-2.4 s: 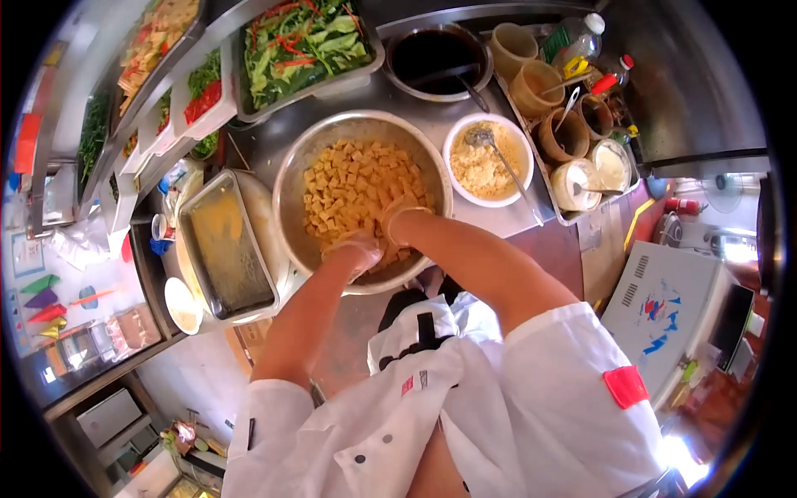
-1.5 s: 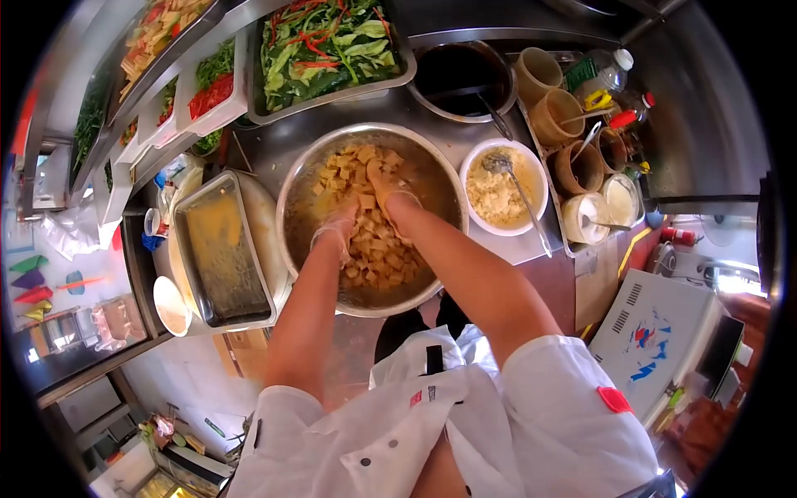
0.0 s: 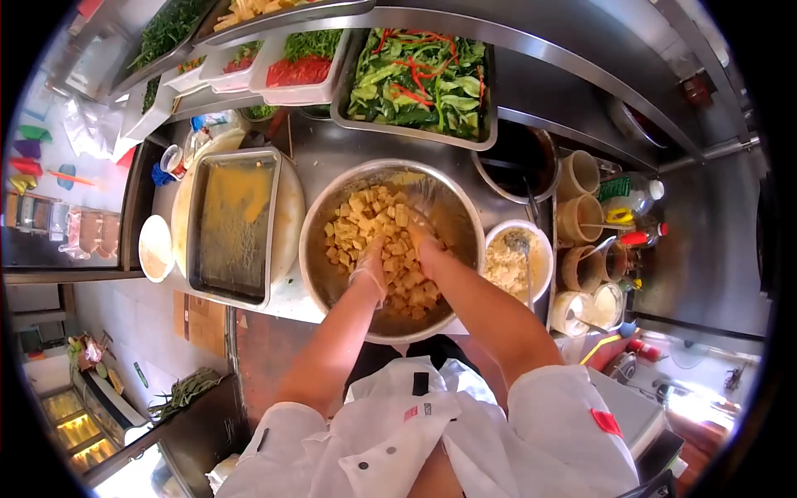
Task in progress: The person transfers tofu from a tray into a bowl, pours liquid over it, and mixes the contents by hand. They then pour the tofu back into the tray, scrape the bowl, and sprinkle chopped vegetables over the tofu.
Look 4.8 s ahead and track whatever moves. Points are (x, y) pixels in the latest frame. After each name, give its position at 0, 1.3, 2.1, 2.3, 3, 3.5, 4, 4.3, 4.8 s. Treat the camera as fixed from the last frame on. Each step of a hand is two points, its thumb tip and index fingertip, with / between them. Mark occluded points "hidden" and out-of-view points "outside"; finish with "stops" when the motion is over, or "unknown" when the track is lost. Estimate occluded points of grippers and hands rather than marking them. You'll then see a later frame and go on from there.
left hand: (383, 235)/(384, 244) (397, 243)/(383, 226) (409, 256)/(402, 245) (408, 256)/(405, 246) (408, 254)/(411, 254) (392, 294)/(394, 270) (372, 270)/(377, 267) (342, 239)/(346, 241) (185, 133)/(182, 135)
right hand: (402, 216)/(400, 227) (397, 288)/(396, 270) (418, 271)/(415, 265) (416, 280)/(415, 276) (394, 281)/(404, 267) (417, 267)/(405, 261) (386, 274)/(382, 275) (365, 276)/(363, 270) (369, 279)/(367, 283)

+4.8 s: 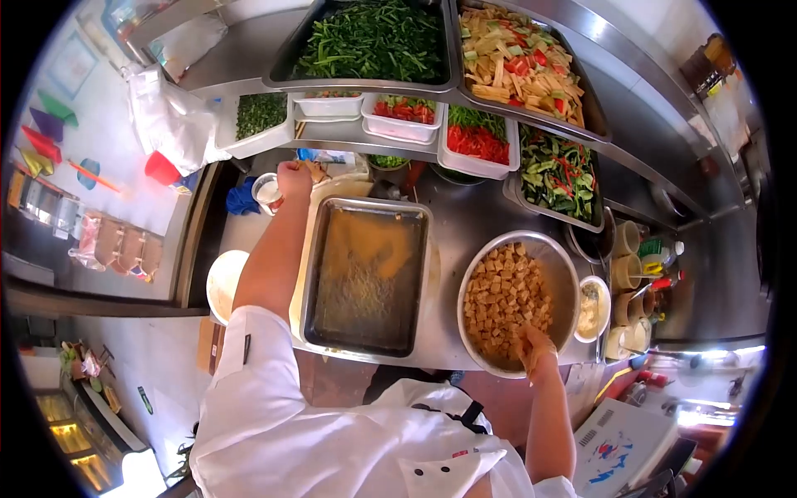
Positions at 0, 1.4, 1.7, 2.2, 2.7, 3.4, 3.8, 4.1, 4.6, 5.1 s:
large steel mixing bowl: (518, 304) (505, 317) (387, 313) (304, 292) (308, 284) (284, 282) (280, 287) (289, 284) (303, 279) (273, 270)
left hand: (301, 165)/(295, 166) (433, 344)/(432, 328) (351, 397)/(336, 332) (272, 340)/(271, 340) (265, 339)/(267, 322) (257, 354)/(256, 364) (259, 367)/(261, 354) (266, 368)/(265, 357) (275, 365)/(273, 366) (249, 351)/(246, 361)
right hand: (528, 327)/(525, 330) (581, 289)/(569, 286) (463, 266)/(448, 274) (324, 312)/(334, 281) (327, 318)/(314, 307) (363, 327)/(363, 312) (373, 292)/(407, 262) (368, 291)/(407, 266) (358, 287)/(391, 253) (371, 318)/(370, 283)

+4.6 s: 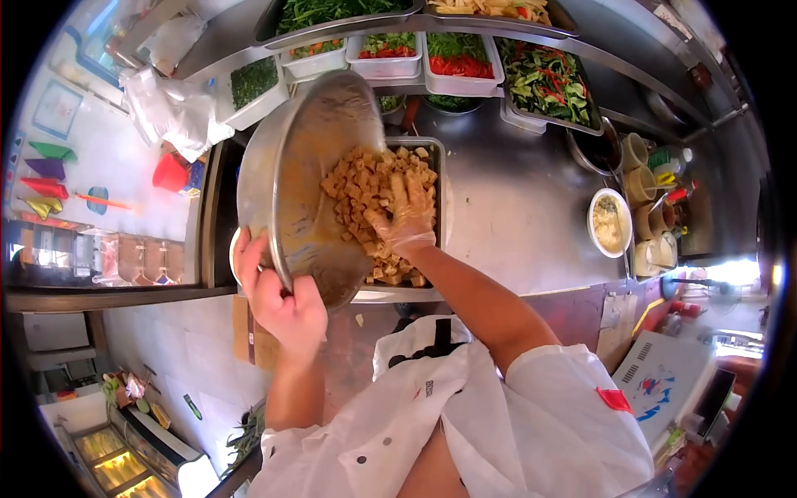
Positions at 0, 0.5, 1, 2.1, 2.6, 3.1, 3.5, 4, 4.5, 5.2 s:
large steel mixing bowl: (311, 190) (281, 185) (282, 188) (288, 186) (290, 192) (305, 175) (322, 179) (324, 186) (363, 176) (324, 185)
left hand: (292, 276)/(289, 278) (264, 265)/(261, 275) (269, 265)/(268, 269) (251, 279)/(248, 281) (226, 292)/(225, 266) (240, 274)/(235, 240) (246, 278)/(246, 256) (249, 285)/(253, 269) (270, 274)/(265, 241) (247, 262)/(250, 246)
right hand: (372, 215)/(398, 176) (391, 247)/(384, 213) (393, 182)/(390, 163) (340, 217)/(327, 197) (297, 119)/(315, 113) (240, 195)/(269, 173) (347, 169)/(342, 163) (346, 122)/(341, 123) (283, 116)/(296, 106) (327, 193)/(328, 185)

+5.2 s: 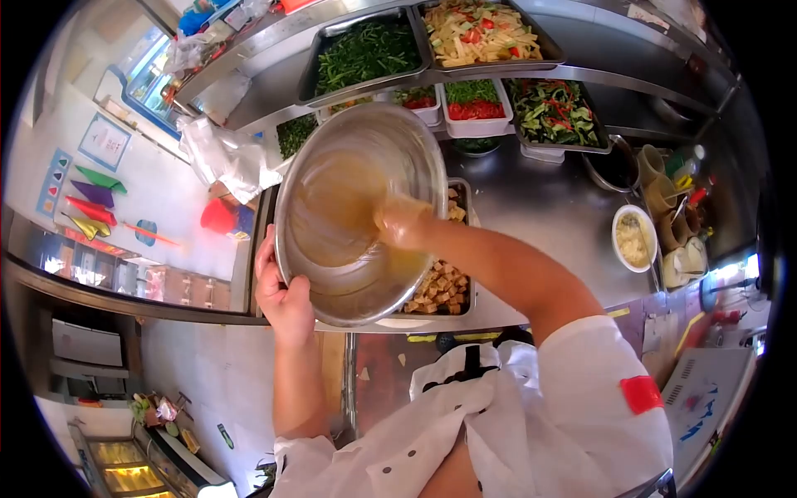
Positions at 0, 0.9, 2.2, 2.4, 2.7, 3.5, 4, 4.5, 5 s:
large steel mixing bowl: (361, 214) (373, 204) (366, 211) (373, 207) (385, 193) (368, 225) (281, 281) (461, 256) (551, 251)
left hand: (299, 273)/(303, 260) (300, 270)/(303, 262) (295, 290)/(292, 295) (299, 294)/(293, 302) (313, 285)/(304, 292) (312, 318)/(307, 320) (248, 371)/(227, 355) (418, 313)/(404, 291) (523, 288)/(504, 279)
right hand: (365, 227)/(367, 221) (361, 181)/(363, 177) (394, 154)/(387, 147) (400, 175)/(391, 172) (383, 219)/(369, 228) (443, 207)/(412, 220) (406, 217)/(406, 214) (532, 160)/(508, 165) (571, 227)/(569, 228)

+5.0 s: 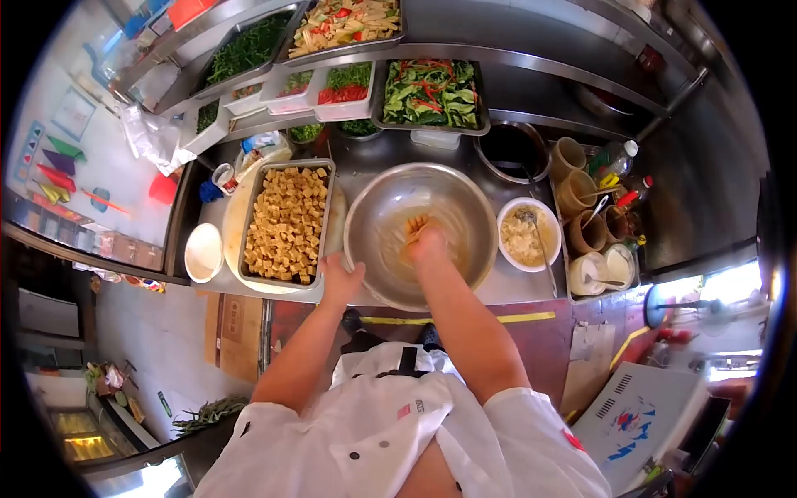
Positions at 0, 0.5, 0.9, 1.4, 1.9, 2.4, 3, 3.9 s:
white plastic tub of diced red and green peppers: (291, 91) (291, 91) (291, 91) (291, 91) (291, 91) (291, 91) (292, 95) (275, 110)
left hand: (362, 266)/(346, 256) (397, 245)/(379, 212) (383, 228)/(374, 212) (400, 256)/(407, 255) (246, 175)/(247, 168) (259, 153)/(252, 152) (266, 96)/(267, 103) (247, 137)/(248, 138)
right hand: (428, 211)/(423, 212) (411, 209)/(402, 210) (392, 254)/(393, 246) (419, 288)/(401, 280) (404, 261)/(403, 248) (392, 270)/(398, 261) (373, 259)/(378, 248) (436, 271)/(436, 263)

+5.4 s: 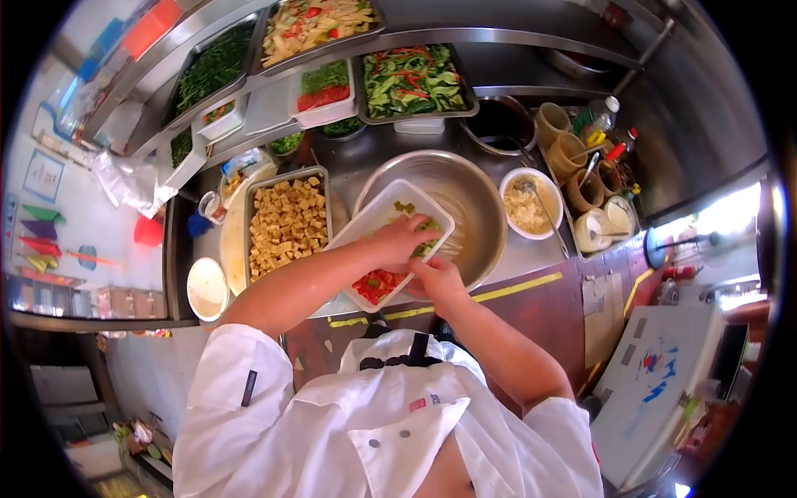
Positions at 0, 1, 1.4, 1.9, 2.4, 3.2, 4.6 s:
white plastic tub of diced red and green peppers: (390, 245) (369, 239) (385, 234) (372, 234) (345, 237) (345, 239) (390, 233)
left hand: (416, 263)/(437, 236) (252, 232)/(261, 227) (272, 220)/(271, 215) (265, 221)/(272, 208) (344, 252)/(350, 224) (379, 240)/(391, 218) (258, 198)/(261, 191)
right hand: (411, 262)/(410, 264) (389, 251)/(391, 252) (403, 250)/(404, 251) (392, 250)/(391, 251) (366, 251)/(366, 254) (369, 257)/(369, 259) (408, 254)/(408, 254)

